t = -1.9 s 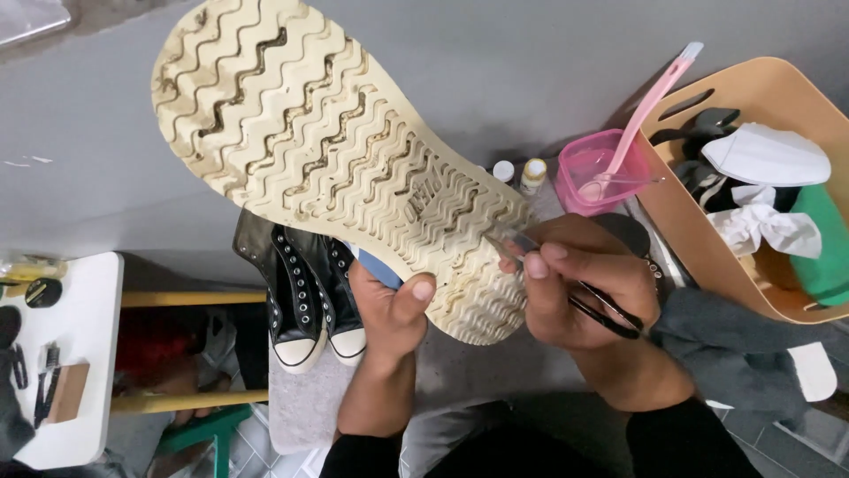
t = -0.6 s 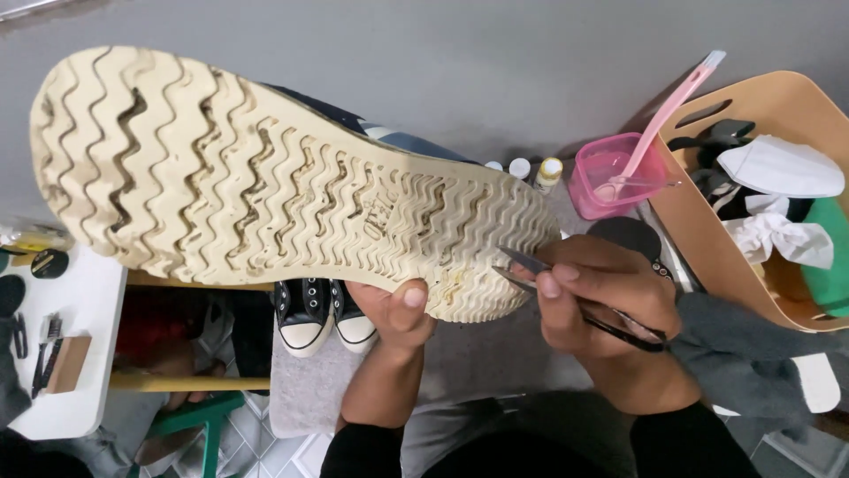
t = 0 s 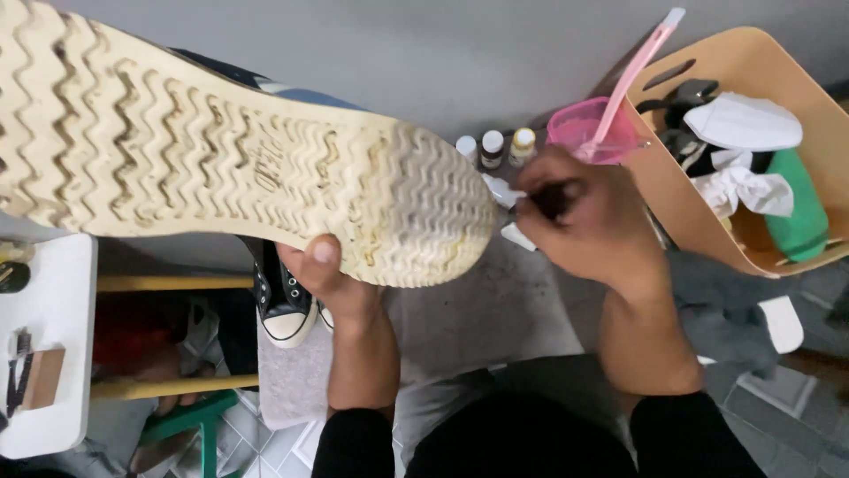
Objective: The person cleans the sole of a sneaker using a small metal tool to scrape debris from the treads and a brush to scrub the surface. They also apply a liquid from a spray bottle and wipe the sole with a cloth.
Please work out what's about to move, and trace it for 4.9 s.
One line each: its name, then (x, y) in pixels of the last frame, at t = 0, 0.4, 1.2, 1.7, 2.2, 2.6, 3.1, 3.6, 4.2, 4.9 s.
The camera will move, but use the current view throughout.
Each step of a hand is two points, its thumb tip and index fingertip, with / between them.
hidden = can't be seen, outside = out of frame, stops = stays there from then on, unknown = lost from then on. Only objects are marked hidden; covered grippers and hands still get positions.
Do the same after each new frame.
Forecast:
blue sneaker with cream sole: (232, 159) (301, 162) (424, 226) (427, 225) (432, 226) (436, 226) (433, 229) (436, 226) stops
metal snips with black handles: (547, 199) (506, 309) stops
white spray bottle: (501, 191) (501, 191) (500, 197) (587, 238) (565, 304) (543, 275) (495, 273) (525, 223) (540, 201) (540, 201)
white brush with black handle: (520, 236) (520, 236) (520, 236) (520, 236) (520, 236) (520, 236) (520, 236) (520, 236) (520, 236) (590, 138)
left hand: (364, 231)/(316, 158) (355, 236)/(340, 174) (423, 241)/(438, 242) (429, 241)/(435, 243) (428, 243)/(436, 242) (432, 245)/(439, 243) (435, 239)/(444, 240) (432, 240)/(444, 242) (434, 255)/(441, 236) (434, 254)/(438, 235)
right hand: (521, 203)/(529, 183) (507, 280)/(519, 256) (513, 209)/(517, 190) (552, 246)/(616, 208) (533, 308)/(557, 278) (523, 290)/(534, 240) (498, 286)/(468, 245) (511, 250)/(506, 197) (547, 255)/(558, 233) (604, 142)/(590, 133)

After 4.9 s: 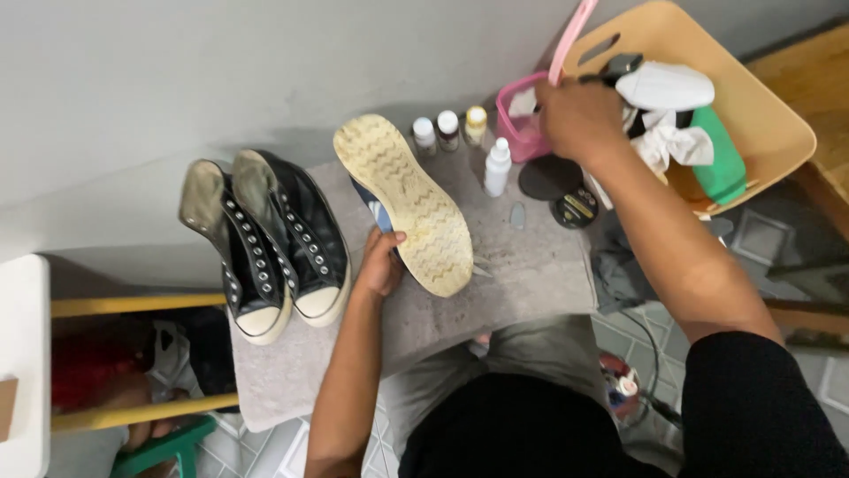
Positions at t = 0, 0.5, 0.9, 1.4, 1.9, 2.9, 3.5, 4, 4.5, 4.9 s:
white brush with black handle: (533, 102) (542, 119) (571, 101) (483, 222) (437, 237) (446, 225) (437, 230) (436, 236) (432, 229) (433, 220)
left hand: (404, 232)/(406, 216) (409, 232)/(411, 217) (417, 230)/(416, 216) (423, 237)/(421, 218) (431, 247)/(422, 222) (427, 249)/(426, 220) (431, 247)/(425, 212) (429, 250)/(423, 211) (429, 250)/(420, 211) (432, 244)/(424, 206)
right hand: (547, 111)/(535, 105) (555, 133)/(548, 124) (575, 124)/(579, 108) (506, 240)/(501, 219) (454, 256)/(453, 253) (468, 237)/(467, 237) (450, 248)/(450, 249) (450, 254)/(448, 252) (445, 244)/(445, 244) (446, 236)/(444, 234)

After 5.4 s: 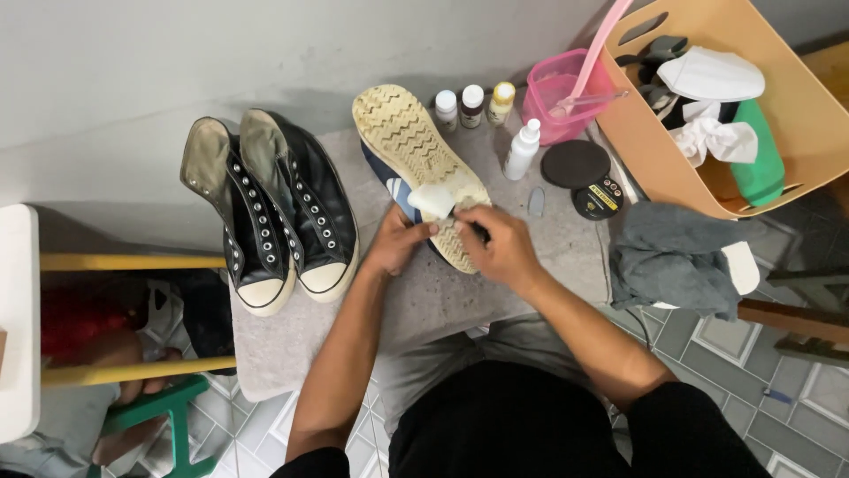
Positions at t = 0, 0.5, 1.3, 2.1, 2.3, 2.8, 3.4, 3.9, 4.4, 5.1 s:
white brush with black handle: (450, 210) (443, 204) (481, 192) (468, 208) (482, 193) (467, 209) (485, 186) (488, 199) (491, 203) (499, 195)
right hand: (453, 222)/(452, 216) (453, 217)/(449, 210) (488, 207)/(486, 201) (476, 225)/(475, 222) (490, 210)/(490, 207) (473, 223)/(471, 217) (490, 198)/(490, 193) (499, 213)/(496, 210) (496, 218)/(495, 213) (506, 205)/(503, 201)

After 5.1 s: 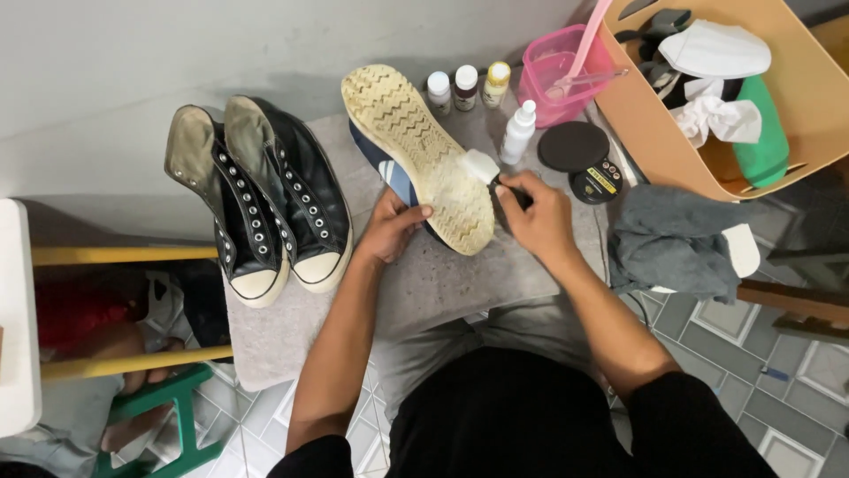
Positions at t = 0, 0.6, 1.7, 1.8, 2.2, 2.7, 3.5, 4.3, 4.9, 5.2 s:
white brush with black handle: (495, 178) (476, 196) (476, 187) (456, 212) (482, 197) (484, 202) (460, 205) (474, 202) (486, 208) (480, 224)
right hand: (503, 189)/(500, 185) (479, 213)/(477, 211) (484, 202)/(481, 198) (459, 222)/(461, 224) (491, 216)/(489, 210) (487, 217)/(487, 217) (466, 211)/(468, 211) (481, 212)/(479, 204) (489, 222)/(491, 220) (482, 238)/(483, 233)

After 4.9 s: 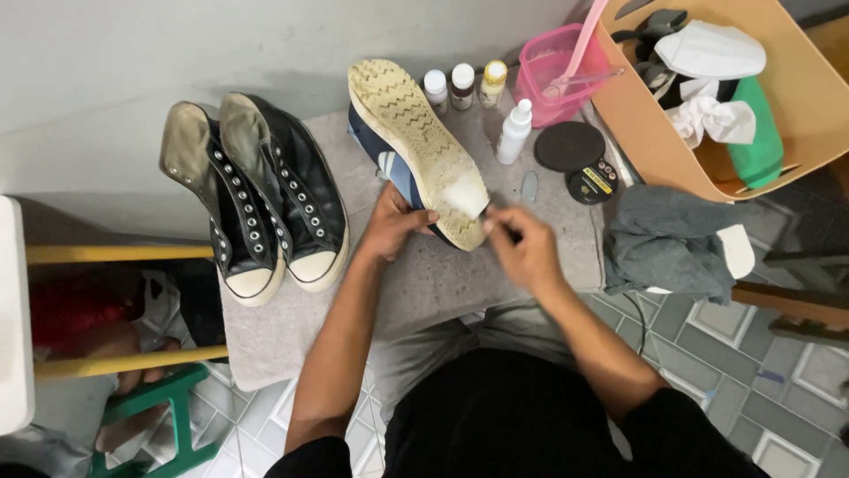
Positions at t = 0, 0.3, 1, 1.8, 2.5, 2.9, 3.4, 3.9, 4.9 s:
blue sneaker with cream sole: (414, 154) (415, 154) (416, 152) (408, 149) (402, 147) (400, 149) (397, 150) (391, 150) (379, 148)
white brush with black handle: (483, 210) (476, 226) (496, 223) (474, 241) (466, 245) (474, 225) (459, 236) (466, 246) (552, 196)
left hand: (438, 218)/(423, 174) (439, 216)/(425, 181) (441, 214)/(426, 180) (431, 204)/(418, 171) (422, 204)/(410, 169) (424, 201)/(409, 166) (423, 200)/(409, 164) (410, 201)/(402, 167) (395, 203)/(389, 163)
right hand: (486, 224)/(487, 222) (478, 240)/(480, 235) (498, 241)/(500, 239) (476, 252)/(479, 253) (475, 259)/(475, 255) (477, 239)/(476, 240) (468, 249)/(466, 246) (476, 258)/(477, 257) (561, 223)/(562, 202)

